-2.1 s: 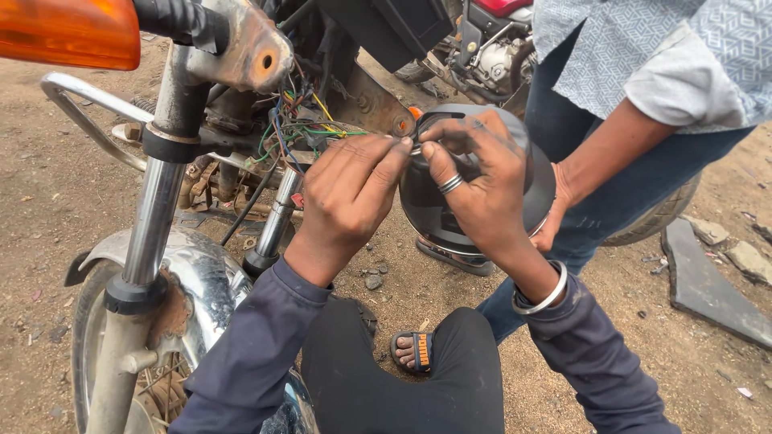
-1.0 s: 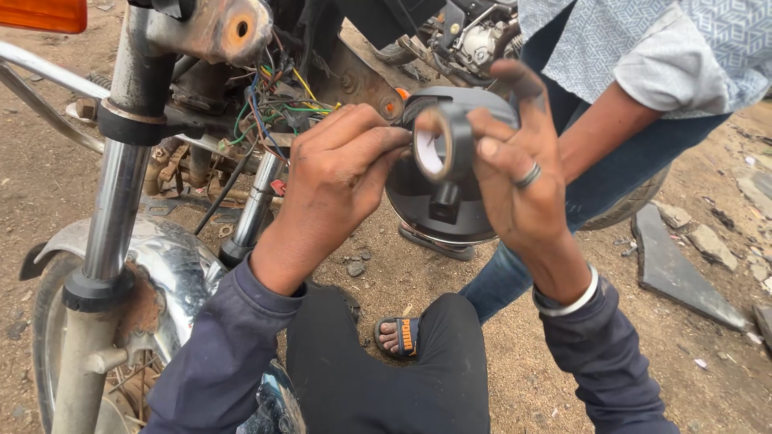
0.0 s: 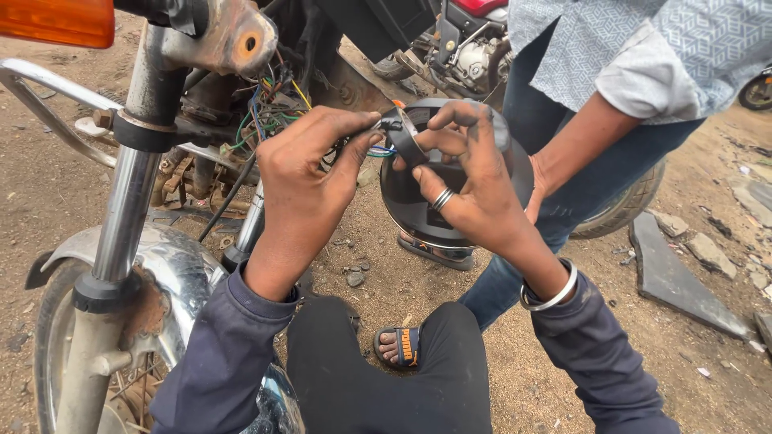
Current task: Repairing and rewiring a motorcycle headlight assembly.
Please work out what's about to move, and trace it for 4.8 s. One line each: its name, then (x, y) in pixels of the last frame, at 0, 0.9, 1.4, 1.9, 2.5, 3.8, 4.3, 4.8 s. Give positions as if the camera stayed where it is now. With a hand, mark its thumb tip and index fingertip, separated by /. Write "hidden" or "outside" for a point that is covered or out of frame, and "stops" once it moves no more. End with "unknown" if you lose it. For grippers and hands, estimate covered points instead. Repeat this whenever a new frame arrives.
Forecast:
roll of black electrical tape: (405, 137) (407, 123) (398, 143) (386, 135) (383, 131) (391, 176) (384, 166) (385, 126)
bundle of coloured wires with white connector: (380, 128) (382, 131) (371, 125) (361, 138) (362, 132) (362, 125) (377, 146) (356, 132)
left hand: (374, 136)/(372, 121) (385, 162)/(394, 143) (365, 131)/(360, 115) (370, 159)/(368, 145) (361, 135)/(354, 121) (361, 126)/(351, 121) (365, 151)/(362, 133) (354, 141)/(350, 127)
right hand: (417, 176)/(439, 124) (456, 134)/(402, 108) (420, 175)/(423, 124) (439, 132)/(402, 116) (385, 155)/(397, 100) (381, 194)/(408, 165) (407, 180)/(381, 164) (406, 136)/(405, 93)

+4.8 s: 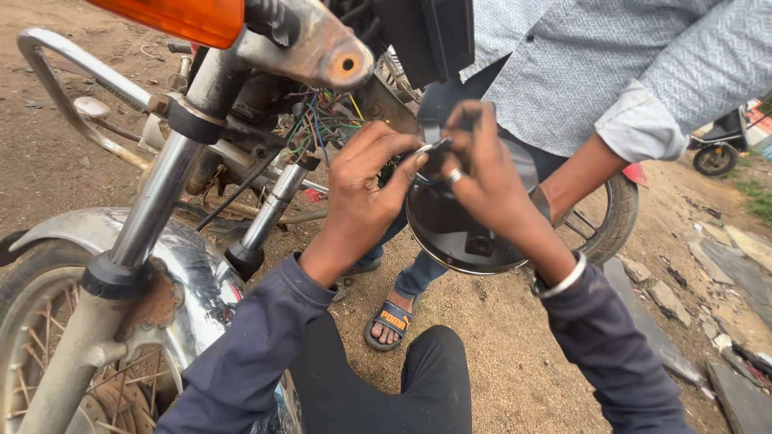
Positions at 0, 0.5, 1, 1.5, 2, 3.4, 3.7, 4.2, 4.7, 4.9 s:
roll of black electrical tape: (432, 147) (433, 169) (439, 160) (436, 204) (469, 163) (479, 167) (476, 158) (469, 161) (466, 144) (459, 145)
bundle of coloured wires with white connector: (422, 151) (400, 178) (422, 151) (424, 152) (429, 160) (413, 153) (430, 162) (429, 158) (424, 171) (406, 172)
left hand: (418, 158)/(418, 146) (420, 166)/(422, 147) (421, 157)/(416, 148) (423, 156)/(419, 147) (425, 165)/(421, 149) (404, 124)/(404, 115) (436, 145)/(440, 136) (435, 157)/(449, 139) (426, 168)/(433, 138) (412, 182)/(421, 139)
right hand: (449, 160)/(457, 120) (487, 171)/(461, 152) (452, 188)/(516, 112) (463, 222)/(480, 210) (452, 176)/(445, 151) (458, 194)/(532, 133) (457, 184)/(518, 119) (452, 184)/(490, 122) (450, 169)/(494, 109) (449, 167)/(456, 113)

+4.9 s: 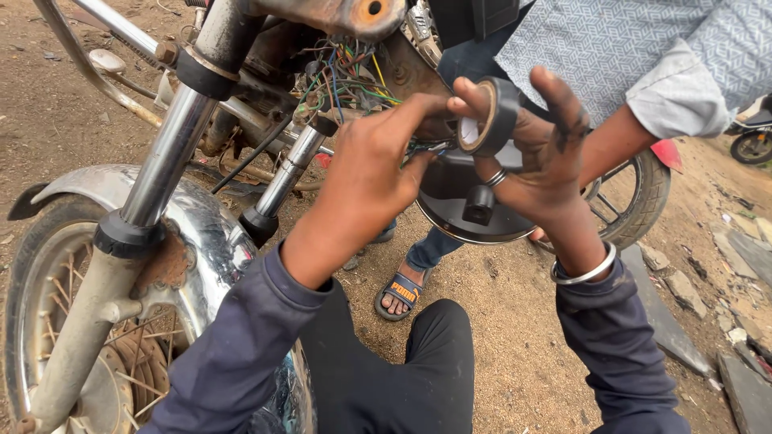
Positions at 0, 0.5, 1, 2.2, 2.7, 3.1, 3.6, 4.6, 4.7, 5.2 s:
roll of black electrical tape: (489, 117) (462, 110) (457, 101) (455, 147) (470, 197) (484, 54) (445, 146) (449, 118) (451, 135) (465, 128)
bundle of coloured wires with white connector: (428, 145) (429, 149) (433, 142) (442, 116) (447, 122) (454, 139) (422, 92) (434, 107) (432, 103) (437, 116)
left hand: (434, 157)/(449, 109) (426, 152)/(426, 131) (419, 152)/(419, 127) (433, 119)/(436, 101) (436, 128)/(435, 113) (438, 144)/(449, 123) (417, 97)/(414, 85) (433, 122)/(430, 103) (430, 116)/(426, 103) (441, 123)/(424, 108)
right hand: (472, 141)/(490, 80) (455, 164)/(501, 80) (452, 144)/(485, 81) (450, 181)/(489, 143) (489, 225)/(518, 203) (520, 74)/(479, 34) (483, 180)/(527, 101) (475, 139)/(467, 93) (481, 164)/(500, 100) (500, 154)/(573, 86)

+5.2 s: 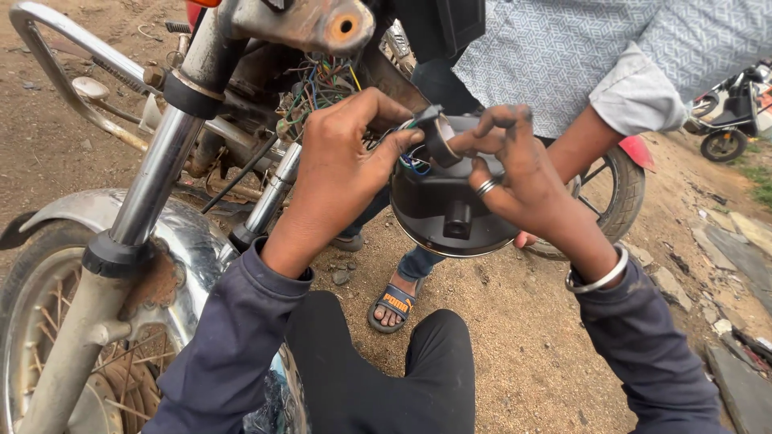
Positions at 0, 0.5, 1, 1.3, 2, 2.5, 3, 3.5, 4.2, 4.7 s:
roll of black electrical tape: (439, 136) (440, 171) (437, 146) (430, 101) (464, 95) (467, 163) (455, 240) (436, 250) (414, 241) (362, 220)
bundle of coloured wires with white connector: (410, 127) (419, 126) (412, 166) (423, 155) (440, 130) (464, 180) (437, 195) (433, 186) (433, 184) (417, 189)
left hand: (414, 133)/(398, 120) (420, 131)/(399, 129) (401, 157)/(418, 137) (415, 158)/(415, 141) (452, 137)/(453, 92) (434, 178)/(428, 164) (406, 232)/(394, 228) (412, 233)/(400, 233) (412, 241)/(409, 240) (402, 246)/(390, 230)
right hand: (475, 159)/(532, 93) (474, 193)/(515, 123) (485, 151)/(509, 105) (457, 109)/(469, 59) (448, 147)/(579, 92) (470, 196)/(492, 191) (448, 265)/(480, 243) (435, 259)/(476, 228) (405, 244)/(430, 243) (397, 258)/(391, 231)

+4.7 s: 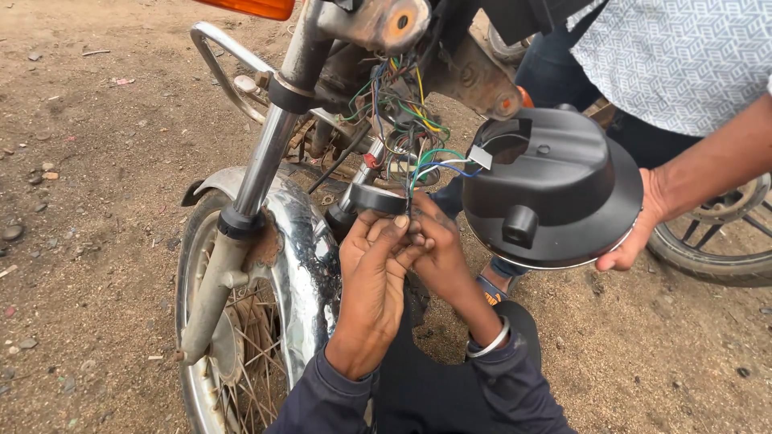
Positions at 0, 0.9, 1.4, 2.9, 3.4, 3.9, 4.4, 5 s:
roll of black electrical tape: (379, 199) (383, 185) (381, 186) (369, 200) (340, 175) (345, 169) (419, 201) (367, 185)
bundle of coloured wires with white connector: (420, 172) (402, 210) (391, 204) (408, 180) (389, 177) (375, 201) (397, 182) (402, 173)
left hand: (399, 221)/(395, 207) (397, 210)/(379, 200) (390, 200)/(391, 189) (378, 213)/(387, 213) (382, 217)/(377, 217) (385, 213)/(377, 215) (375, 214)/(376, 218) (385, 212)/(389, 214)
right hand: (408, 235)/(404, 210) (393, 196)/(370, 146) (384, 195)/(380, 165) (387, 210)/(397, 196) (397, 236)/(393, 211) (351, 168)/(340, 127) (423, 203)/(427, 190) (385, 204)/(384, 186)

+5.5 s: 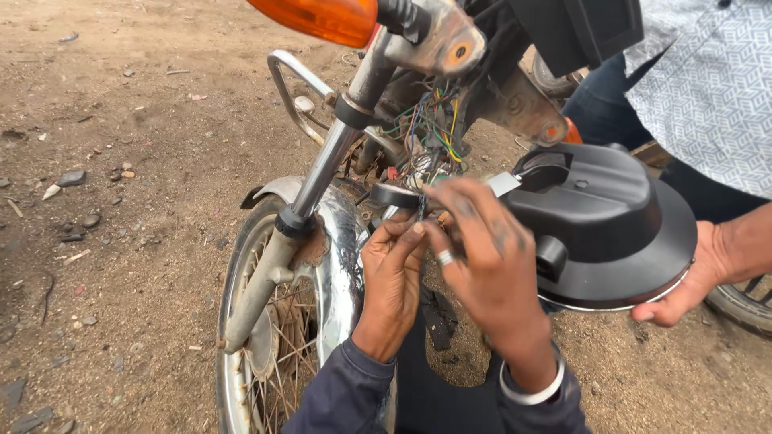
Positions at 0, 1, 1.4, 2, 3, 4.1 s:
roll of black electrical tape: (396, 197) (455, 208) (440, 210) (382, 176) (415, 184) (372, 193)
bundle of coloured wires with white connector: (423, 199) (437, 190) (448, 185) (422, 179) (405, 196) (401, 179)
left hand: (413, 229)/(407, 229) (406, 221)/(401, 226) (426, 207)/(424, 201) (410, 209)/(416, 205) (395, 203)/(408, 200) (384, 206)/(411, 198)
right hand: (432, 224)/(435, 197) (456, 221)/(477, 216) (434, 225)/(451, 217) (405, 208)/(407, 208) (431, 210)/(426, 172) (390, 229)/(386, 199)

